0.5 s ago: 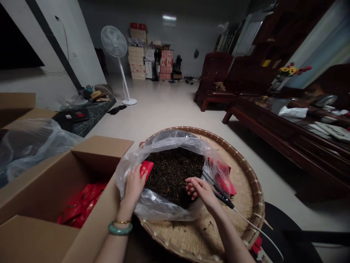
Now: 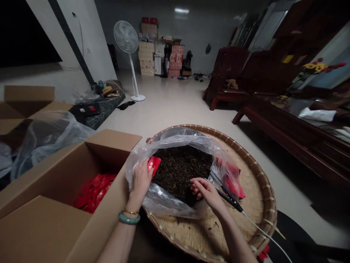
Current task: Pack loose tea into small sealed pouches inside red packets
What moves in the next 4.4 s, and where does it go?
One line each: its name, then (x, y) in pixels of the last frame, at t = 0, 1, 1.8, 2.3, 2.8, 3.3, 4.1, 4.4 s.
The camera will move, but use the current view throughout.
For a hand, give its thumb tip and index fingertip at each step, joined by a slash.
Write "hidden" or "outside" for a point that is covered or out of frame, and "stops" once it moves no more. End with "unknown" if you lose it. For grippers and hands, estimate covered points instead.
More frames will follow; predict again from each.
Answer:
red tea packet with green stripe: (154, 166) (190, 186) (197, 183) (196, 184) (195, 182) (183, 176) (181, 181) (183, 179)
left hand: (150, 166)/(149, 159) (183, 180)/(179, 177) (182, 183)/(181, 179) (177, 175)/(181, 172) (183, 189)/(185, 171) (177, 181)/(175, 168) (169, 175)/(174, 172) (170, 174)/(172, 174)
right hand: (194, 181)/(190, 182) (187, 175)/(185, 162) (200, 182)/(198, 185) (195, 188)/(188, 180) (191, 179)/(183, 183) (194, 188)/(184, 176) (189, 187)/(187, 181) (197, 177)/(193, 175)

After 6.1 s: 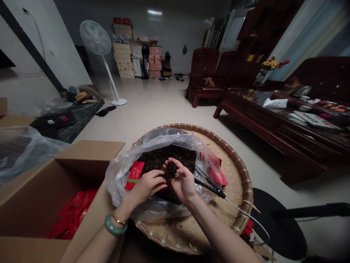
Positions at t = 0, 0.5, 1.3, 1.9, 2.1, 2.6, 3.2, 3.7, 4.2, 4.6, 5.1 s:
left hand: (165, 185)/(167, 185) (163, 185)/(164, 186) (165, 187)/(165, 188) (164, 187)/(164, 187) (164, 187)/(164, 187) (163, 188)/(165, 187) (161, 183)/(165, 182) (170, 174)/(169, 175) (171, 175)/(169, 174) (179, 186)/(176, 180) (177, 200)/(173, 195)
right hand: (177, 171)/(171, 160) (170, 181)/(161, 171) (172, 183)/(166, 182) (174, 187)/(165, 188) (172, 190)/(164, 178) (173, 174)/(170, 170) (170, 182)/(167, 178) (170, 176)/(171, 173) (175, 171)/(175, 175) (172, 175)/(171, 172) (171, 173)/(180, 179)

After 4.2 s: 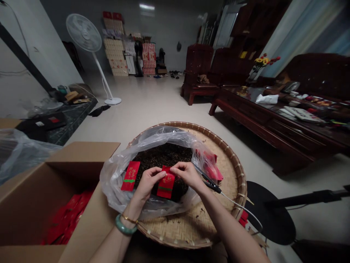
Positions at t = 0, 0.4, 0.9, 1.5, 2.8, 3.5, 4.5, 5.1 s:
red tea packet with green stripe: (166, 183) (166, 183) (170, 184) (170, 180) (169, 186) (169, 187) (170, 189) (173, 184)
black corded handheld heat sealer: (207, 182) (207, 182) (207, 182) (207, 182) (207, 182) (207, 182) (189, 179) (187, 173)
left hand: (166, 173)/(165, 173) (175, 184)/(172, 178) (173, 198)/(169, 193) (167, 191)/(168, 186) (171, 179)/(174, 181) (175, 188)/(174, 184) (179, 189)/(176, 184) (178, 199)/(173, 194)
right hand: (171, 169)/(171, 174) (168, 173)/(167, 170) (167, 171)/(176, 177) (174, 165)/(182, 174) (172, 172)/(174, 175) (172, 176)/(171, 178) (184, 185)/(181, 173) (181, 172)/(177, 168)

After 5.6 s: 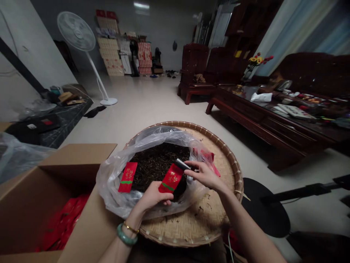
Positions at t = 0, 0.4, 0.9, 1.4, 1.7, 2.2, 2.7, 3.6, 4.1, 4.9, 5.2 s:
red tea packet with green stripe: (171, 180) (170, 179) (170, 178) (171, 180) (41, 188) hidden hidden hidden hidden hidden hidden
red tea packet with green stripe: (128, 177) (128, 177) (128, 177) (128, 177) (128, 177) (130, 177) (156, 182) (168, 183) stops
black corded handheld heat sealer: (190, 170) (192, 168) (197, 175) (203, 177) stops
left hand: (174, 197)/(170, 194) (174, 195)/(169, 191) (174, 193)/(169, 190) (175, 198)/(171, 194) (120, 172)/(114, 159) (130, 173)/(128, 165) (156, 175)/(154, 173) (163, 182)/(166, 177) (161, 184)/(160, 177) (164, 190)/(170, 176) (161, 191)/(167, 177)
right hand: (184, 172)/(181, 164) (186, 167)/(184, 161) (191, 168)/(188, 163) (183, 158)/(177, 163) (194, 157)/(185, 160) (188, 173)/(190, 162) (173, 174)/(171, 159) (168, 186)/(166, 184) (173, 185)/(167, 184) (171, 180)/(161, 186) (173, 177)/(165, 184)

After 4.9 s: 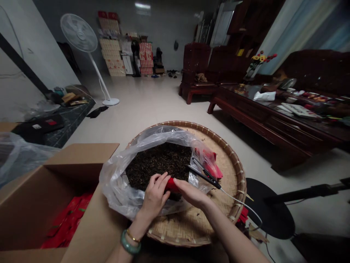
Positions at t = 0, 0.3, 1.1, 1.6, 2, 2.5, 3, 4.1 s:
red tea packet with green stripe: (172, 185) (171, 184) (158, 179) (157, 179) (157, 178) (158, 178) (161, 178) (157, 178)
left hand: (167, 189)/(172, 175) (163, 190)/(169, 176) (160, 182)/(157, 171) (159, 181)/(156, 171) (160, 181)/(156, 171) (160, 181)/(157, 171) (161, 182)/(160, 171) (161, 180)/(158, 168)
right hand: (173, 179)/(163, 185) (175, 177)/(167, 184) (174, 176)/(162, 169) (171, 179)/(165, 173) (177, 175)/(174, 165) (182, 164)/(179, 162) (182, 160)/(176, 160) (175, 162)/(172, 157)

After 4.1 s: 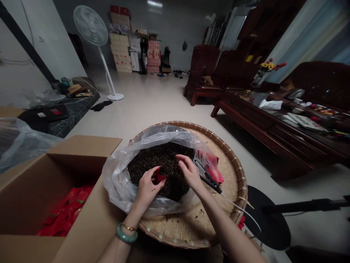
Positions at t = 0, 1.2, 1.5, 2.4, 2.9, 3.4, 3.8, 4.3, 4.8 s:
red tea packet with green stripe: (160, 177) (160, 176) (162, 176) (161, 177) (164, 177) (172, 179) (172, 179) (176, 186) (181, 179)
left hand: (163, 179)/(160, 167) (163, 179)/(162, 167) (164, 179)/(162, 167) (164, 181)/(163, 168) (166, 188)/(164, 171) (169, 190)/(171, 182) (169, 187)/(172, 178) (179, 192)/(179, 188) (160, 173)/(162, 168)
right hand: (179, 162)/(176, 157) (179, 168)/(179, 167) (170, 171)/(167, 167) (169, 175)/(164, 171) (173, 174)/(169, 177) (179, 177)/(181, 178) (175, 185)/(175, 184) (176, 179)/(178, 182) (182, 175)/(183, 177)

